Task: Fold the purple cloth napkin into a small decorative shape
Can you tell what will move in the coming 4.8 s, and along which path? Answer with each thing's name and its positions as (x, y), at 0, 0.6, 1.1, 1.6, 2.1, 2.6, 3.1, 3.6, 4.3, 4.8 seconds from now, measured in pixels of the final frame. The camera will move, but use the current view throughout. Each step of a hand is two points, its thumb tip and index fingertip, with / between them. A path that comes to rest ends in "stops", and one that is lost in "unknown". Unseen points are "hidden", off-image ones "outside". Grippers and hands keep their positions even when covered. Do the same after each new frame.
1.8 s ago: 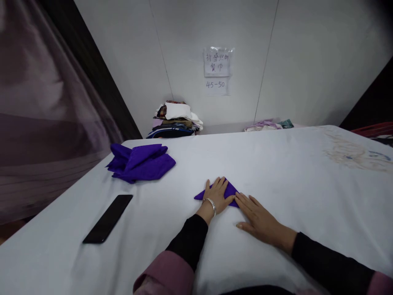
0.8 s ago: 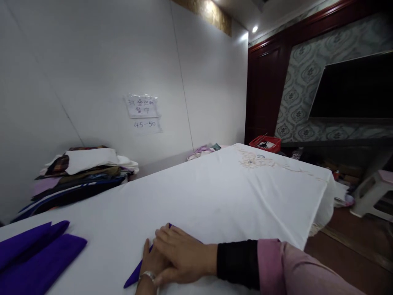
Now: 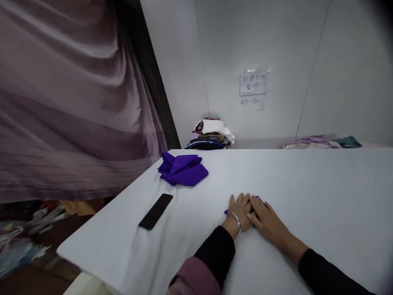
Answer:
left hand: (257, 213)/(257, 198) (245, 207)/(239, 195) (231, 204)/(224, 194) (223, 202)/(224, 204) (225, 212)/(229, 210) (224, 211)/(229, 211) (225, 212)/(231, 209) (221, 211)/(225, 211) (222, 212)/(227, 213) (256, 220)/(254, 203)

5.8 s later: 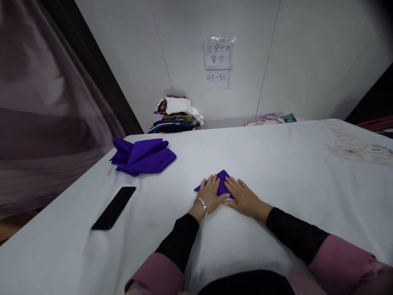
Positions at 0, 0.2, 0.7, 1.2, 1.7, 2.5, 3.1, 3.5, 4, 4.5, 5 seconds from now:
small folded purple cloth napkin: (221, 184) (223, 185) (226, 187) (226, 186) (221, 191) (220, 194) (218, 192) (220, 189) (214, 191) stops
left hand: (228, 194)/(220, 179) (229, 194)/(220, 179) (230, 181)/(222, 183) (228, 180)/(222, 176) (225, 182)/(222, 182) (223, 185)/(219, 183) (219, 182)/(215, 182) (231, 189)/(227, 176) (238, 194)/(239, 190) (231, 189)/(235, 187) (231, 188)/(234, 185)
right hand: (225, 203)/(224, 183) (233, 210)/(230, 187) unknown

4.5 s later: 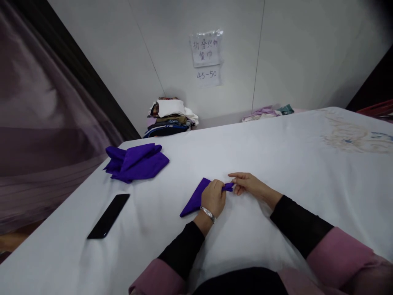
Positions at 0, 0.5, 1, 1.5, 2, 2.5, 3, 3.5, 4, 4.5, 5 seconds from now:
left hand: (222, 191)/(225, 188) (221, 190)/(224, 187) (223, 193)/(227, 189) (223, 194)/(227, 184) (223, 193)/(227, 185) (224, 194)/(229, 185) (225, 197)/(230, 183) (225, 195)/(230, 183) (226, 194)/(232, 184) (226, 192)/(230, 183) (228, 192)/(234, 186)
right hand: (232, 181)/(228, 177) (231, 195)/(224, 182) (232, 192)/(228, 193) (233, 195)/(229, 195) (228, 190)/(229, 190) (229, 195)/(230, 190) (231, 195)/(230, 191) (230, 196)/(229, 191) (230, 197)/(231, 193) (228, 194)/(230, 188) (232, 195)/(234, 192)

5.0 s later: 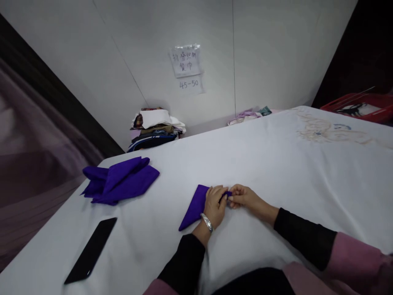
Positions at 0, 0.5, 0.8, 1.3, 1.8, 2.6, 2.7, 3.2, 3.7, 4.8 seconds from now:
small folded purple cloth napkin: (200, 203) (200, 204) (200, 203) (200, 203) (200, 204) (199, 203) (199, 203) (199, 203) (199, 203) (223, 196)
left hand: (225, 196)/(229, 189) (225, 196)/(229, 189) (225, 196)/(229, 190) (225, 196)/(230, 191) (225, 195)/(230, 192) (228, 198)/(231, 195) (228, 200)/(231, 195) (229, 202)/(232, 196) (229, 201)/(233, 197) (224, 203)/(224, 192)
right hand: (229, 198)/(231, 195) (228, 196)/(231, 194) (228, 196)/(233, 195) (228, 197)/(232, 196) (229, 197)/(231, 197) (230, 199)/(232, 199) (230, 199)/(233, 198) (230, 199)/(232, 195) (231, 194)/(230, 190) (243, 195)/(239, 190)

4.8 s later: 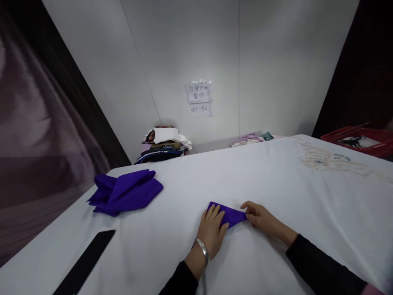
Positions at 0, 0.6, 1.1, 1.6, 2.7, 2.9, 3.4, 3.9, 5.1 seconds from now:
small folded purple cloth napkin: (225, 216) (226, 218) (227, 220) (222, 218) (223, 219) (222, 220) (221, 220) (217, 223) (219, 223)
left hand: (225, 225)/(226, 212) (226, 225)/(227, 213) (230, 227)/(230, 212) (231, 229)/(230, 210) (228, 226)/(222, 207) (229, 227)/(219, 207) (227, 223)/(218, 206) (207, 221)/(200, 211) (215, 221)/(210, 225)
right hand: (246, 217)/(241, 212) (249, 217)/(241, 214) (249, 219)/(245, 219) (232, 226)/(223, 208) (229, 236)/(224, 208) stops

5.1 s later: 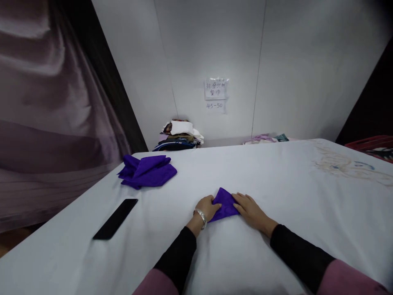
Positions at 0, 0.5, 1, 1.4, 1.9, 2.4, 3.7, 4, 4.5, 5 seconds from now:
small folded purple cloth napkin: (224, 206) (225, 207) (230, 188) (233, 220) (235, 219) (237, 216) (230, 216) (230, 216) (235, 220) (232, 222)
left hand: (221, 204)/(216, 206) (223, 207)/(219, 204) (218, 192)/(227, 187) (218, 229)/(231, 224) (239, 225)/(241, 212) (239, 228)/(244, 213) (242, 228)/(254, 213) (242, 229)/(253, 212) (230, 221)/(230, 207) (209, 210)/(208, 212)
right hand: (234, 205)/(230, 195) (238, 206)/(232, 190) (245, 187)/(239, 187) (252, 217)/(242, 216) (255, 220)/(244, 211) (258, 199)/(253, 200) (249, 220)/(243, 200) (247, 230)/(244, 201) stops

